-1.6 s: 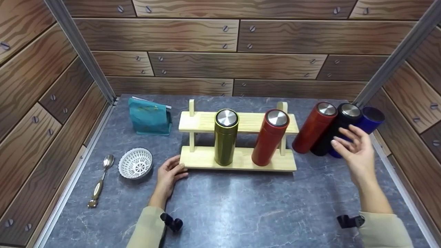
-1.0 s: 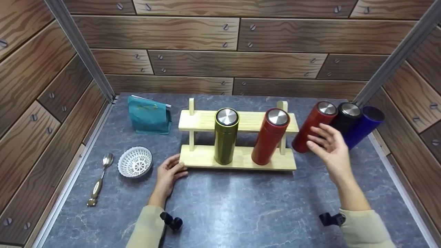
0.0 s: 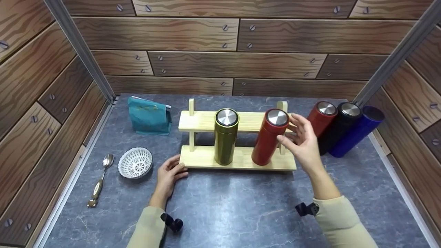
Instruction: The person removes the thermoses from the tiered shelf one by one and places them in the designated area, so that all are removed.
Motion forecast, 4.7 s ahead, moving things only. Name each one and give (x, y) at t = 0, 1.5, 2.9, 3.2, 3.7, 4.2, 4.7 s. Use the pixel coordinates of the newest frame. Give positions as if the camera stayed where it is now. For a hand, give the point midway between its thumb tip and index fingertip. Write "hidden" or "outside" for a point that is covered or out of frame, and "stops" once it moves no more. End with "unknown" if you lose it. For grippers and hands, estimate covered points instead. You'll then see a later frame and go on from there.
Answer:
red thermos with silver lid: (269, 138) (275, 147) (320, 149) (326, 149) (324, 149) stops
right hand: (290, 130) (290, 137) (339, 139) (345, 139) (342, 139) (338, 141) (338, 141)

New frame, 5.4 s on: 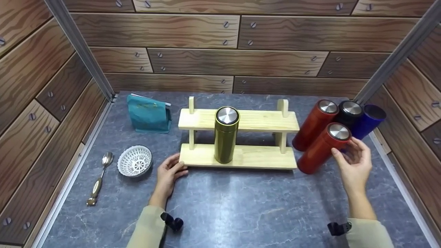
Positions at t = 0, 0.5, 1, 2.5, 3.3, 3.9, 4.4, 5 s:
right hand: (345, 147) (346, 157) (338, 160) (279, 149) (252, 137) (241, 128) (235, 124) (236, 126)

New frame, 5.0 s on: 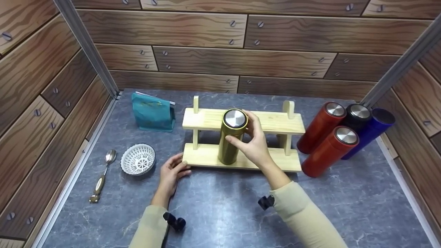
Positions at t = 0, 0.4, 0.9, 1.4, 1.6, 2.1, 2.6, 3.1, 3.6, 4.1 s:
olive-gold thermos with silver lid: (231, 138) (236, 142) (249, 146) (262, 153) (269, 156) (288, 161) (307, 167) (327, 176) (345, 175) (357, 168)
right hand: (241, 128) (247, 132) (258, 136) (272, 143) (280, 146) (302, 151) (325, 158) (347, 167) (368, 167) (379, 160)

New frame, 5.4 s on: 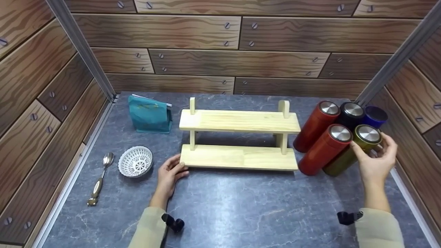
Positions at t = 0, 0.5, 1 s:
right hand: (368, 141) (370, 143) (367, 153)

